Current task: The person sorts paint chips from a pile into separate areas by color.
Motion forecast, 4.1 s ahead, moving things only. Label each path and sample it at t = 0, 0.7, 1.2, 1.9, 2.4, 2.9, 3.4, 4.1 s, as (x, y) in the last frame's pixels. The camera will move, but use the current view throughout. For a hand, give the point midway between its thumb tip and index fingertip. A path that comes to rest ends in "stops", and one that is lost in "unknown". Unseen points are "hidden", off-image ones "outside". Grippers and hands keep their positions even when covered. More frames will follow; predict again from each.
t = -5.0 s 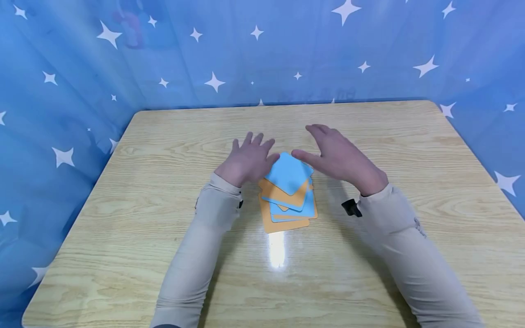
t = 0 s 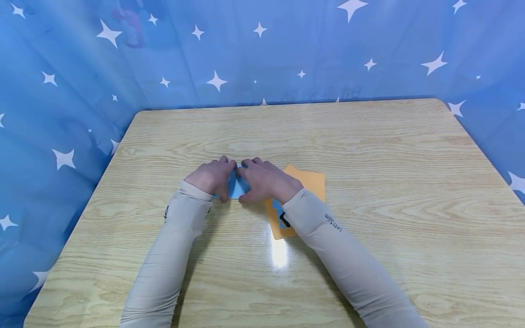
orange square paint chip: (305, 188) (305, 188) (305, 188) (305, 191) (304, 187) (304, 182) (306, 174) (354, 164)
left hand: (235, 183) (256, 169) (292, 171) (300, 194) (301, 191) (301, 187) (304, 182) (351, 174)
right hand: (243, 186) (273, 168) (312, 165) (310, 193) (310, 189) (309, 185) (313, 181) (357, 174)

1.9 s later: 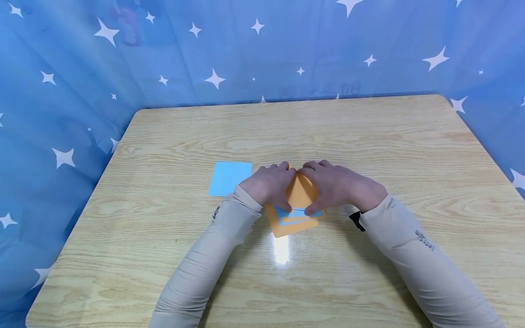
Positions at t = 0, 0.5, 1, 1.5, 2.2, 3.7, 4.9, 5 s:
orange square paint chip: (302, 190) (302, 185) (301, 181) (303, 173) (351, 162) (361, 181) (356, 182) (356, 182)
left hand: (298, 193) (299, 190) (299, 186) (302, 180) (348, 172) (357, 189) (306, 184) (301, 185)
right hand: (308, 191) (308, 187) (307, 183) (311, 179) (355, 172) (364, 188) (321, 180) (313, 183)

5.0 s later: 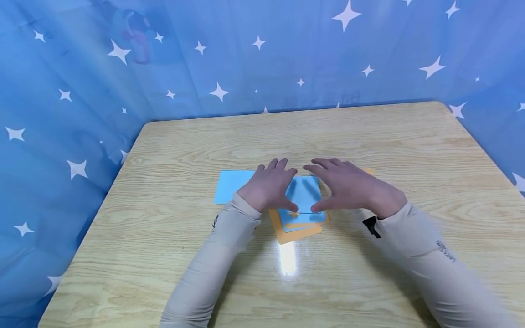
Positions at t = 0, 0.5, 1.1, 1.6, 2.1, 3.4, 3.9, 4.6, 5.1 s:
blue square paint chip: (301, 194) (298, 195) (298, 195) (299, 184) (298, 171) (236, 166) (231, 178) (233, 187) (233, 187)
left hand: (303, 191) (296, 203) (299, 204) (301, 190) (298, 178) (240, 172) (235, 178) (236, 188) (239, 189)
right hand: (315, 188) (302, 197) (304, 200) (304, 189) (308, 181) (243, 174) (237, 180) (240, 190) (240, 190)

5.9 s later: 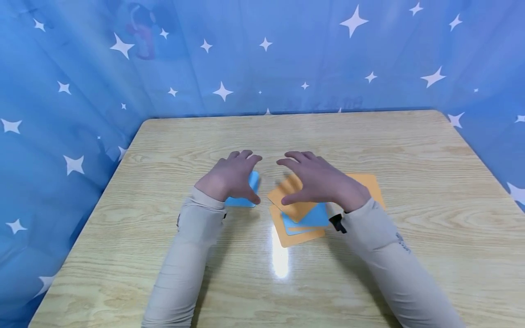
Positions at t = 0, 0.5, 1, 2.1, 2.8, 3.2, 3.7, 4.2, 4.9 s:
orange square paint chip: (294, 198) (294, 198) (301, 197) (299, 195) (303, 193) (304, 196) (304, 196) (303, 191) (302, 171)
left hand: (267, 179) (296, 182) (300, 202) (298, 203) (305, 198) (302, 199) (301, 197) (303, 191) unknown
right hand: (286, 182) (308, 186) (304, 199) (304, 209) (308, 200) (312, 201) (313, 200) (311, 194) (315, 180)

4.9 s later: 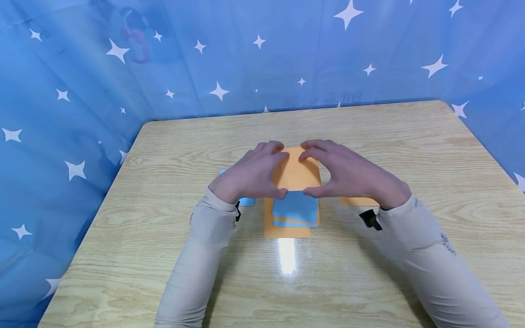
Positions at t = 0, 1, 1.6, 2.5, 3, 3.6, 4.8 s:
orange square paint chip: (296, 169) (304, 167) (341, 168) (364, 187) (365, 189) (358, 188) (358, 188)
right hand: (310, 178) (318, 176) (350, 178) (372, 196) (371, 198) (363, 190) (305, 203)

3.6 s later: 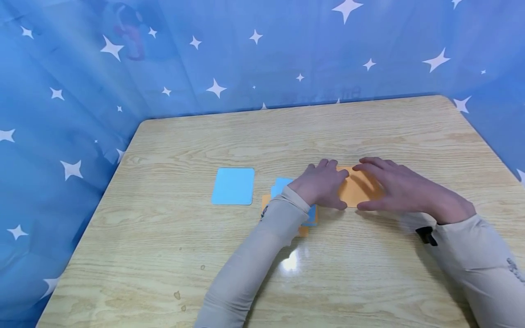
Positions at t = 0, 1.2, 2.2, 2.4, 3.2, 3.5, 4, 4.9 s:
blue square paint chip: (293, 199) (293, 200) (296, 194) (296, 187) (294, 172) (290, 173) (268, 170) (232, 175)
left hand: (353, 191) (295, 200) (299, 195) (299, 192) (293, 179) (288, 180) (269, 176) (229, 178)
right hand: (362, 188) (302, 201) (305, 198) (307, 194) (313, 182) (309, 183) (288, 181) (244, 183)

